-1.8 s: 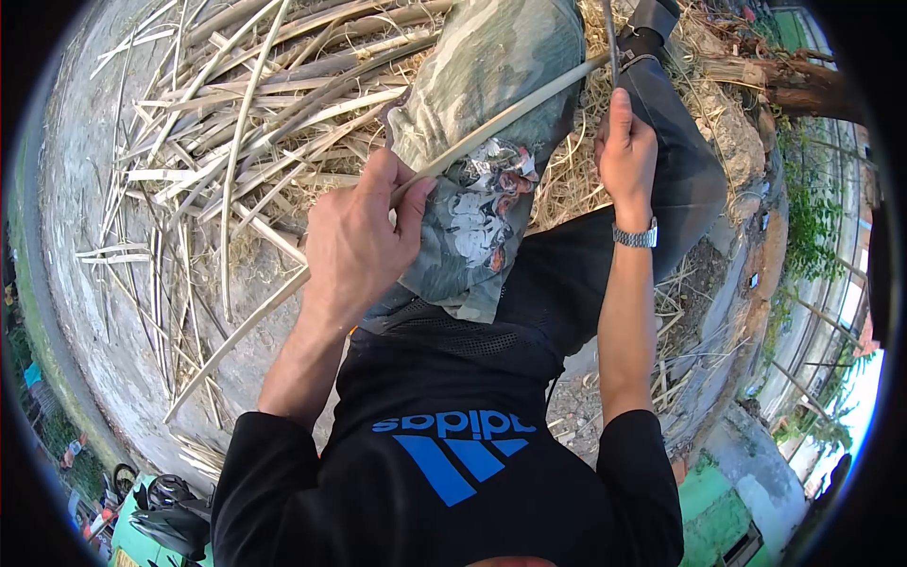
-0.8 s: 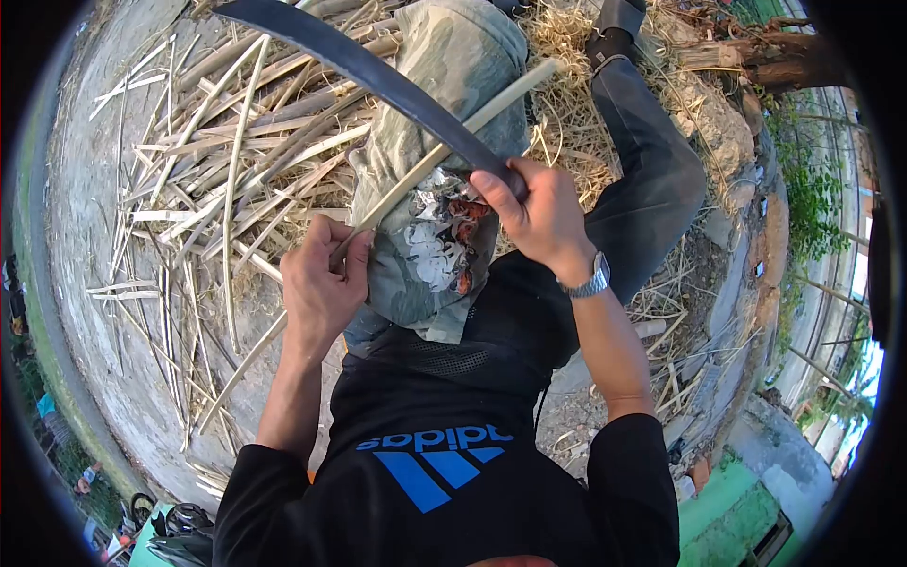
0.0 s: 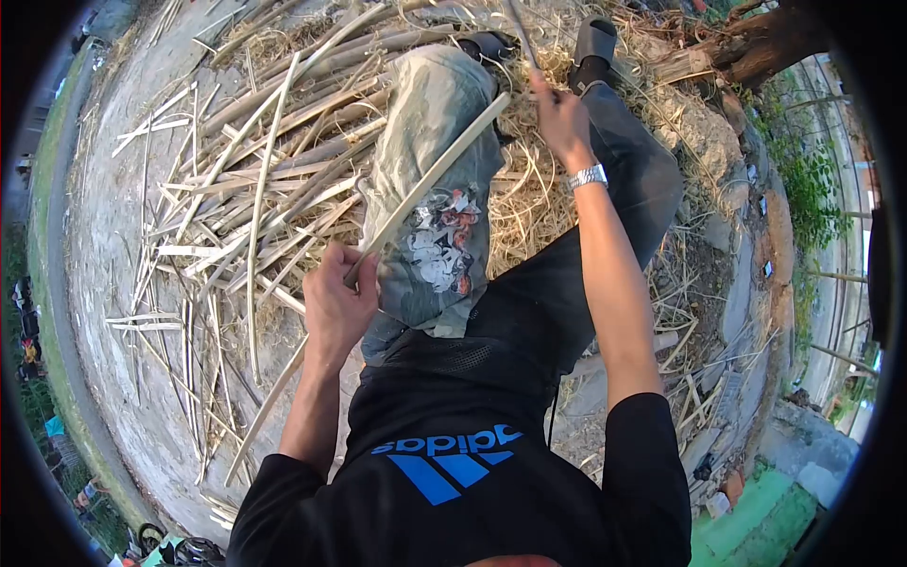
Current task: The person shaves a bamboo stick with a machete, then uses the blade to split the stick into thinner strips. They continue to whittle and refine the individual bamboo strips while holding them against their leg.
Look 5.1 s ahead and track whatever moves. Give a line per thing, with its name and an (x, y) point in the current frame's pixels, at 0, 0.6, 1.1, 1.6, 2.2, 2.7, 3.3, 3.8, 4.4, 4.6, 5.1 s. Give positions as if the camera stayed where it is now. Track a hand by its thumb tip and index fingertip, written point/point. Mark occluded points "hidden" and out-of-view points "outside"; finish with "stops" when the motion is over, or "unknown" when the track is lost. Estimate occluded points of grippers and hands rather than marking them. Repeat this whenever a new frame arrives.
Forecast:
long pale bamboo strip: (363, 258) (364, 249) (382, 241) (376, 245) (403, 212) (408, 199) (405, 206) (404, 204) (397, 214) (402, 209) (415, 191)
curved machete with wooden handle: (524, 40) (396, 120) (369, 147) (584, 78) (442, 100) (373, 153) (398, 124) (508, 63) (624, 69) (621, 75) (381, 142)
left hand: (370, 255)/(357, 267) (370, 241)/(358, 251) (387, 238)/(371, 249) (359, 256)/(356, 273) (404, 194)/(396, 229) (405, 190)/(399, 222) (405, 197)/(400, 232) (407, 190)/(401, 226) (395, 203)/(390, 237) (399, 200)/(392, 236) (413, 188)/(405, 213)
right hand: (532, 79)/(543, 115) (464, 190)/(489, 212) (451, 188)/(484, 196) (587, 102)/(573, 147) (475, 159)/(506, 177) (448, 203)/(494, 202) (467, 176)/(506, 191) (532, 100)/(561, 131) (621, 66)/(613, 108) (620, 95)/(599, 138) (457, 200)/(498, 204)

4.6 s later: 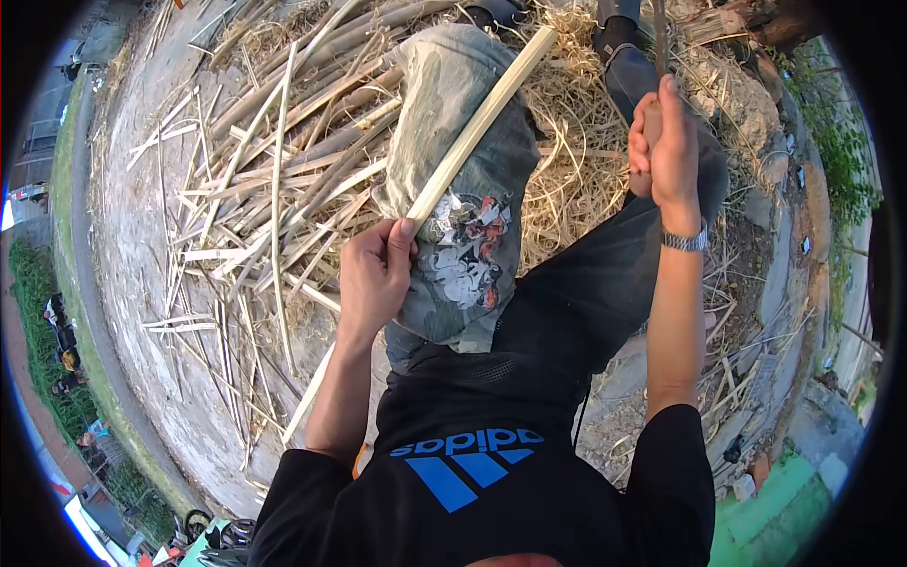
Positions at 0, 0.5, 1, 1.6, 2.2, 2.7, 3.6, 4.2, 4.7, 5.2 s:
long pale bamboo strip: (412, 223) (425, 202) (424, 211) (70, 337) (433, 231) (436, 277) (73, 184) (498, 214) (541, 168) (558, 197)
curved machete with wooden handle: (660, 50) (380, 148) (381, 142) (677, 49) (770, 142) (758, 185) (750, 181) (741, 209) (756, 151) (651, 152)
left hand: (408, 215)/(406, 251) (421, 201)/(417, 226) (417, 211)/(415, 241) (28, 349)/(48, 303) (428, 224)/(418, 237) (428, 271)/(414, 279) unknown
right hand: (662, 76)/(637, 126) (473, 211)/(523, 205) (495, 152)/(536, 162) (639, 96)/(631, 129) (646, 192)/(666, 171) (657, 216)/(679, 231) (653, 237)/(668, 248) (642, 187)/(658, 199) (688, 143)/(698, 156) (640, 229)/(644, 232)

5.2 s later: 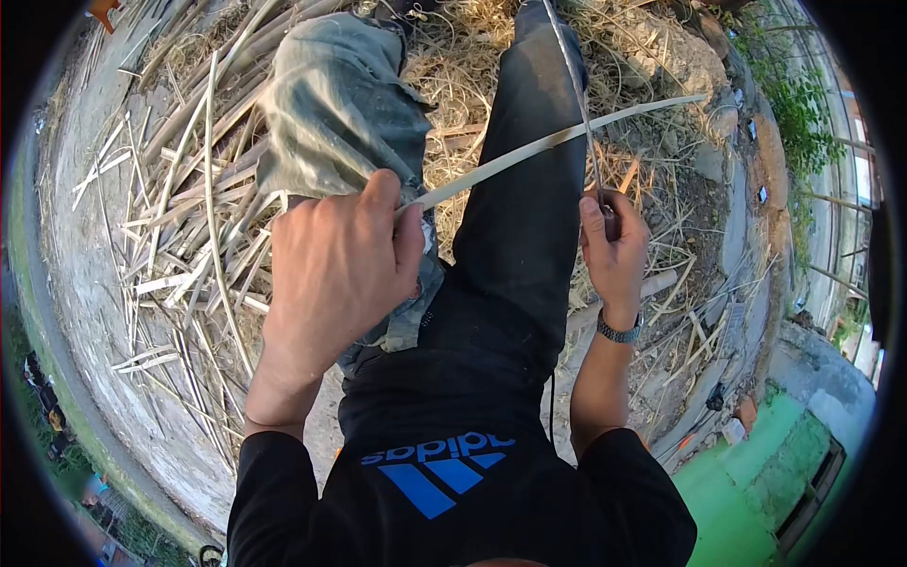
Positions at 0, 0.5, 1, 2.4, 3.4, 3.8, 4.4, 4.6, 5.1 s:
long pale bamboo strip: (475, 176) (502, 183) (540, 180) (343, 145) (342, 134) (346, 114) (297, 107) (289, 141) (288, 147)
curved machete with wooden handle: (584, 113) (593, 123) (472, 146) (332, 85) (268, 153) (295, 73) outside (281, 56) (305, 41)
left hand: (410, 205)/(378, 217) (455, 198)/(428, 197) (467, 210)/(442, 220) (250, 295)/(256, 324) (291, 283)/(304, 316) (266, 323)/(275, 351) (210, 316)/(220, 307) (276, 253)/(270, 243) (267, 250)/(251, 249)
right hand: (579, 197)/(585, 200) (587, 222)/(608, 206) (541, 242)/(569, 238) (478, 225)/(513, 196) (365, 145)/(426, 129) (380, 111)/(444, 114) (419, 29)/(473, 61) (371, 98)/(431, 113) (402, 102)/(447, 139)

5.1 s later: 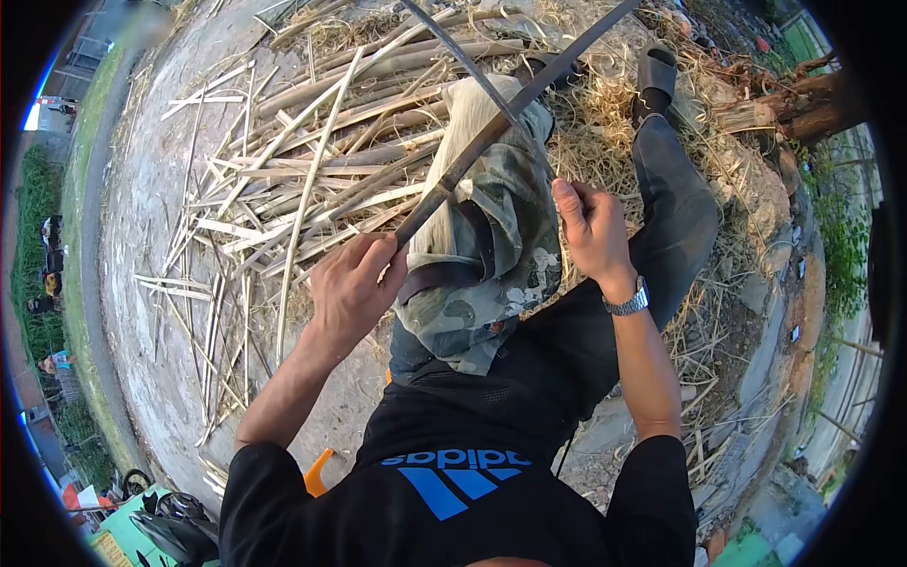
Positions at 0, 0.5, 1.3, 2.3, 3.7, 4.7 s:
long pale bamboo strip: (456, 173) (464, 180) (481, 194) (490, 179) (487, 182) (462, 153)
curved machete with wooden handle: (493, 94) (431, 154) (472, 87) (428, 167) (491, 81) (513, 74)
left hand: (402, 246)/(392, 239) (411, 241)/(408, 241) (471, 208)/(463, 217) (480, 199)/(471, 209) (433, 262)/(417, 274) (319, 301)/(309, 308)
right hand: (555, 179)/(570, 217) (513, 233)/(547, 244) (527, 165)/(567, 185) (515, 188)/(557, 198) (541, 156)/(573, 184) (557, 147)/(585, 167)

